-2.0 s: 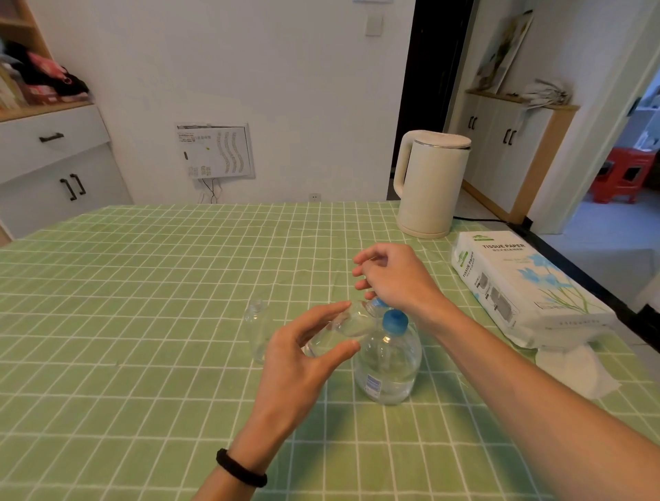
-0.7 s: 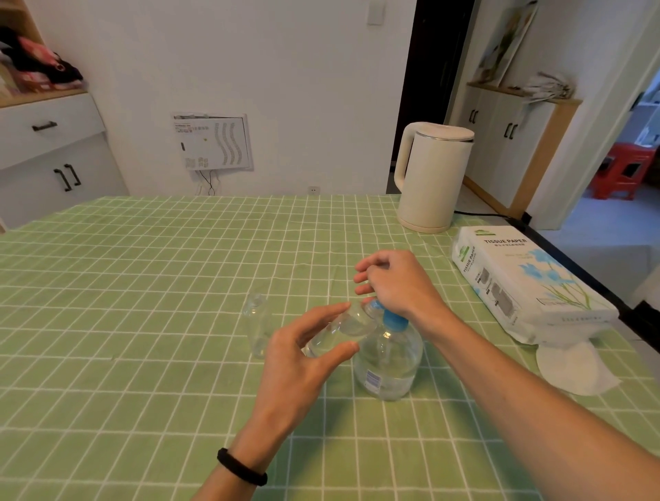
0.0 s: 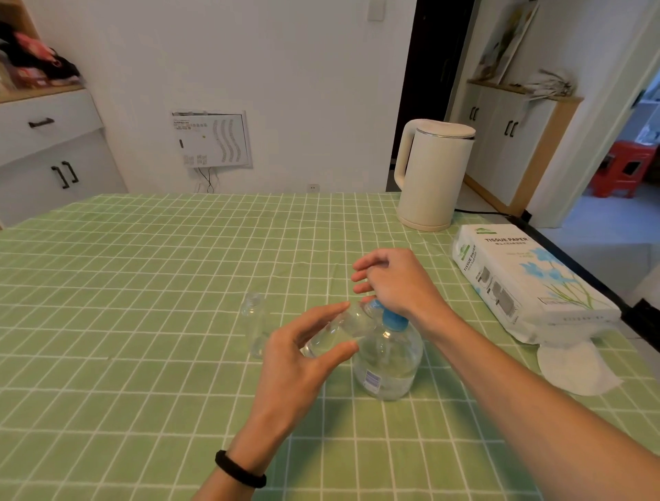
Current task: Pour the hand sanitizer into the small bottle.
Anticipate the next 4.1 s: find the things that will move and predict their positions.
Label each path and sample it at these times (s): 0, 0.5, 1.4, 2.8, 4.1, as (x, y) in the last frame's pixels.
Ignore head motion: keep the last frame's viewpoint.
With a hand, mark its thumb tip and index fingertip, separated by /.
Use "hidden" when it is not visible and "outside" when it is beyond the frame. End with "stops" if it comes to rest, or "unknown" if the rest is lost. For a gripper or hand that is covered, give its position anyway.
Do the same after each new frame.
right hand: (376, 275)/(354, 271) (373, 264)/(356, 261) (376, 262)/(356, 258) (370, 267)/(355, 268) (379, 271)/(356, 270)

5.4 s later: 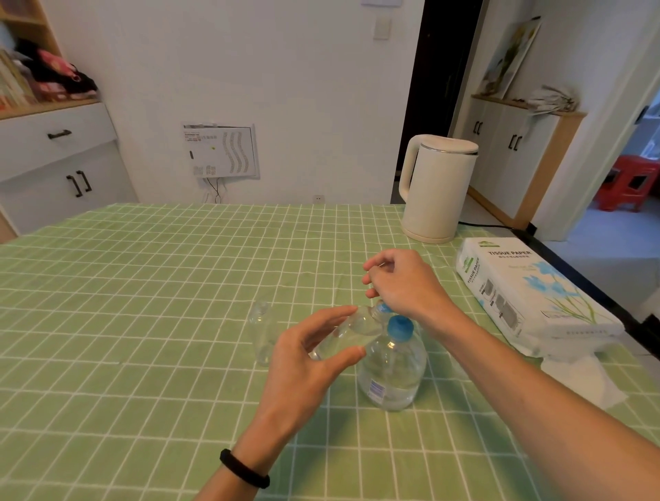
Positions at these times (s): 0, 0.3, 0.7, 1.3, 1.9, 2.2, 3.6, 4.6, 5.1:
right hand: (373, 266)/(360, 269) (382, 279)/(361, 278) (380, 277)/(362, 279) (381, 280)/(362, 281) (381, 272)/(363, 272) (384, 280)/(363, 279) (383, 277)/(363, 277) (384, 282)/(363, 279) (382, 261)/(364, 255)

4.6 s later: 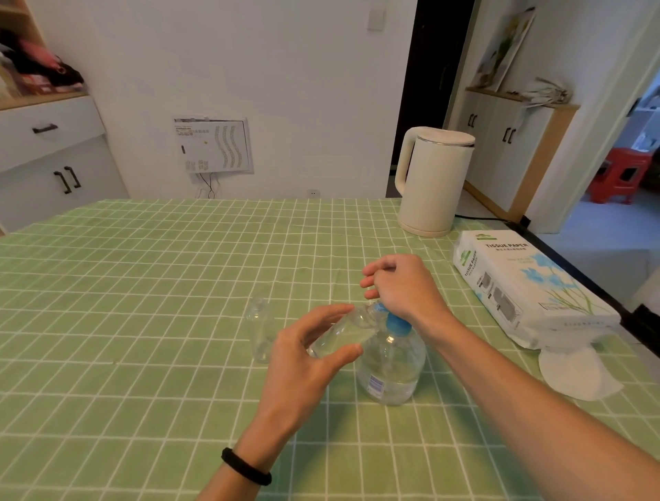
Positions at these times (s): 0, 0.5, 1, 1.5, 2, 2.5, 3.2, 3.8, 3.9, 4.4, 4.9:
right hand: (383, 277)/(361, 274) (380, 256)/(362, 250) (385, 274)/(363, 266) (385, 274)/(362, 268) (382, 267)/(362, 261) (384, 277)/(363, 271) (383, 279)/(362, 272) (382, 270)/(362, 265) (382, 277)/(361, 272) (379, 267)/(362, 264) (383, 279)/(361, 275)

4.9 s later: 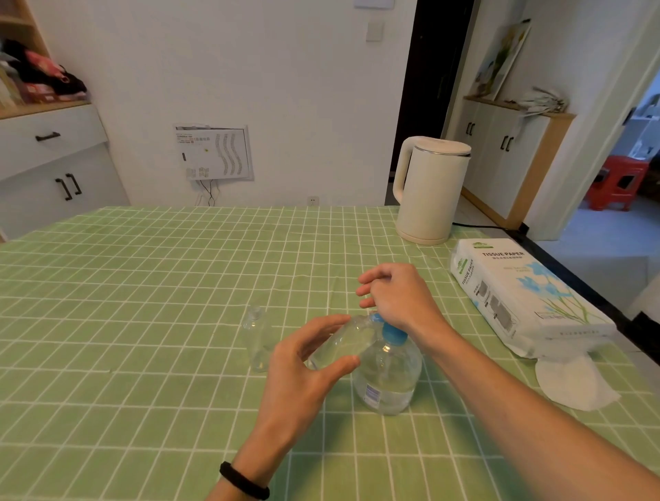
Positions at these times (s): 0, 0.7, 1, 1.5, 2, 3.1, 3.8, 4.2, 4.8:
small clear plastic bottle: (341, 343) (338, 341) (340, 344) (340, 342) (341, 339) (310, 321) stops
small clear plastic bottle: (258, 338) (258, 338) (258, 338) (258, 338) (258, 338) (258, 338) (258, 338) (263, 336) (336, 329)
left hand: (357, 359)/(349, 319) (354, 357)/(344, 315) (356, 360)/(347, 319) (356, 359)/(348, 319) (352, 357)/(341, 311) (312, 335)/(300, 295) (279, 346)/(238, 308) (287, 347)/(269, 311) (355, 345)/(354, 299)
right hand: (380, 287)/(358, 283) (380, 285)/(359, 280) (380, 282)/(360, 280) (379, 282)/(360, 279) (379, 275)/(361, 273) stops

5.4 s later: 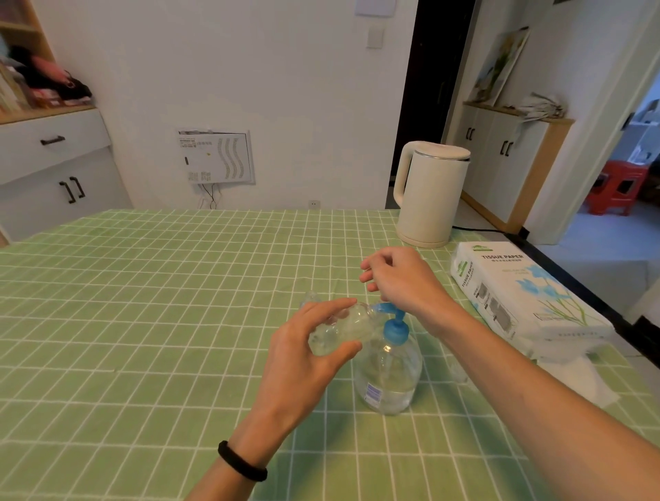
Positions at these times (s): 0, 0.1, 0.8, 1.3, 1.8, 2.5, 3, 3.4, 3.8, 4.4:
left hand: (359, 343)/(355, 298) (359, 343)/(355, 298) (358, 346)/(353, 302) (359, 352)/(354, 309) (359, 348)/(353, 304) (359, 346)/(353, 300) (357, 351)/(351, 311) (358, 345)/(352, 305) (358, 349)/(352, 308) (357, 351)/(351, 311)
right hand: (373, 257)/(357, 269) (371, 257)/(355, 270) (375, 271)/(356, 275) (380, 287)/(357, 284) (380, 278)/(357, 275) (376, 274)/(356, 273) (379, 283)/(357, 281) stops

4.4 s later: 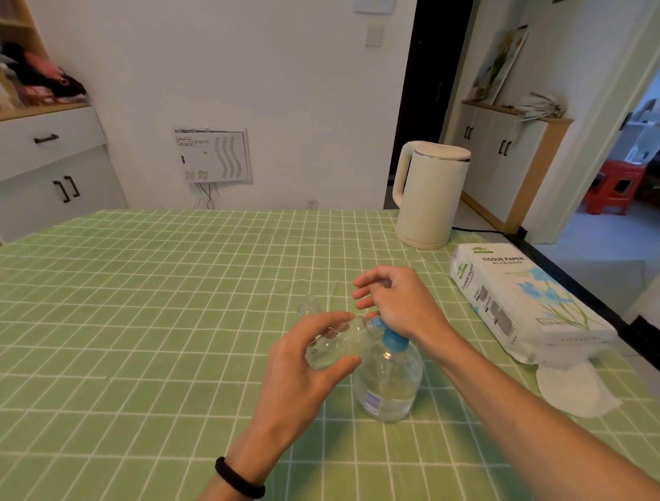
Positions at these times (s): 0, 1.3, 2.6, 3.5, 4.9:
right hand: (379, 288)/(355, 287) (378, 279)/(354, 279) (374, 274)/(354, 272) stops

